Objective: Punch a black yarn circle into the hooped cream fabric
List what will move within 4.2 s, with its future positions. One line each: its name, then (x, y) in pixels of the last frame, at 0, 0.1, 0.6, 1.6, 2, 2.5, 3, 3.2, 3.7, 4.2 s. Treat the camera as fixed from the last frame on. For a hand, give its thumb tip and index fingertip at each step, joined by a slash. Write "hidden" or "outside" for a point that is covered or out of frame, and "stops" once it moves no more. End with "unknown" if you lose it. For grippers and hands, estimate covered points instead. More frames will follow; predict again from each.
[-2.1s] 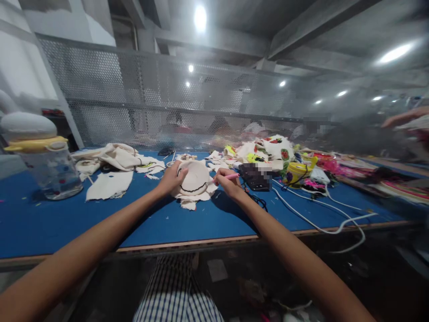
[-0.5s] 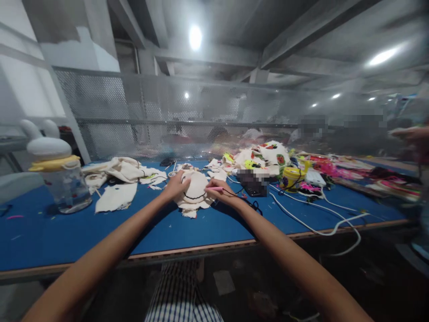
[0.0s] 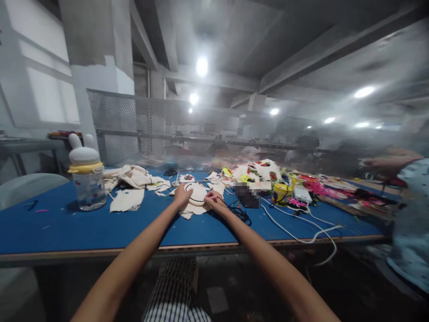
pink punch needle: (212, 197) (213, 196) (217, 195) (216, 195) (223, 191) (215, 197) (221, 193) stops
right hand: (206, 199)/(207, 200) (206, 198)/(207, 200) (210, 198)/(211, 200) (209, 199)/(209, 200) (215, 195)/(216, 196) (210, 200)/(209, 201) unknown

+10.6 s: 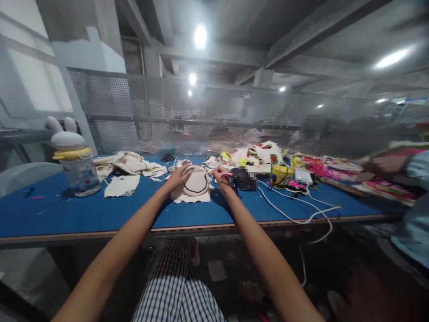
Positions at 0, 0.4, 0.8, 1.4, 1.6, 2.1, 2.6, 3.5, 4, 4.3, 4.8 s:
pink punch needle: (225, 175) (215, 178) (222, 176) (218, 176) (224, 176) (213, 178) (214, 178) (214, 178) (223, 177) (216, 177) (220, 178)
black yarn: (233, 185) (229, 187) (231, 185) (228, 187) (230, 187) (225, 189) (225, 189) (224, 188) (230, 190) stops

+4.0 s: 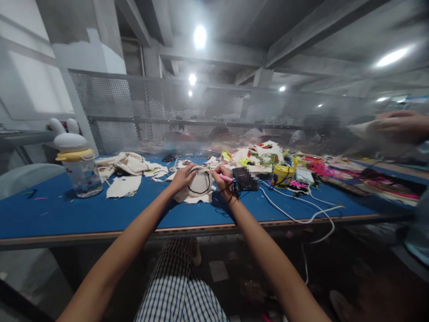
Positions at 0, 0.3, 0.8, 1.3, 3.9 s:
right hand: (212, 172)/(215, 176) (208, 172)/(208, 175) (210, 172)/(212, 176) (207, 173)/(207, 175) (205, 172)/(205, 175)

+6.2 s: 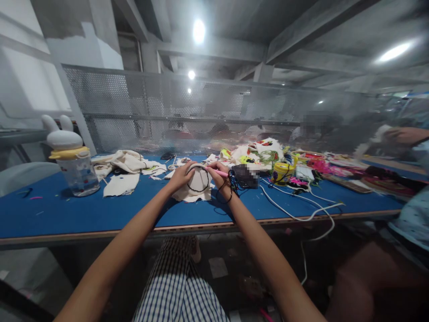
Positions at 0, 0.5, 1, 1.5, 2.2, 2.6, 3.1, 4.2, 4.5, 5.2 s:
pink punch needle: (219, 173) (221, 173) (219, 172) (215, 173) (209, 175) (211, 176) (212, 177) (210, 177) (210, 177) (206, 176)
black yarn: (231, 183) (232, 183) (230, 183) (227, 185) (223, 187) (224, 187) (224, 187) (223, 190) (222, 190) (219, 189)
left hand: (194, 170)/(198, 163) (194, 170)/(198, 163) (194, 170)/(198, 163) (195, 171)/(199, 163) (191, 171)/(191, 168) stops

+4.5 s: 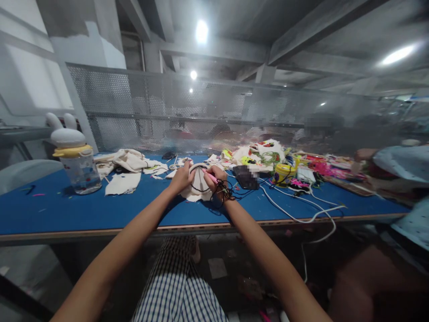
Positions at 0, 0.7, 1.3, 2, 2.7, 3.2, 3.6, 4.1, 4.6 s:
cream fabric in embroidery hoop: (199, 181) (198, 181) (200, 181) (198, 167) (206, 183) (202, 185) stops
pink punch needle: (212, 177) (207, 176) (210, 175) (216, 168) (221, 168) (216, 169) (213, 171) (208, 172) (213, 174)
black yarn: (224, 191) (221, 189) (223, 190) (233, 185) (241, 184) (239, 181) (237, 180) (233, 179) (229, 180)
left hand: (194, 171)/(194, 168) (194, 171)/(193, 169) (196, 172)/(195, 169) (201, 175)/(200, 170) (198, 171)/(200, 168) (189, 163)/(192, 159) (188, 161)/(188, 159) (186, 159)/(184, 158) (198, 170)/(200, 164)
right hand: (205, 172)/(206, 177) (201, 173)/(201, 175) (204, 173)/(203, 174) (213, 166)/(214, 169) (222, 166)/(225, 167) (219, 168)/(223, 169) (215, 168)/(220, 170) (207, 169)/(211, 174) (203, 171)/(207, 175)

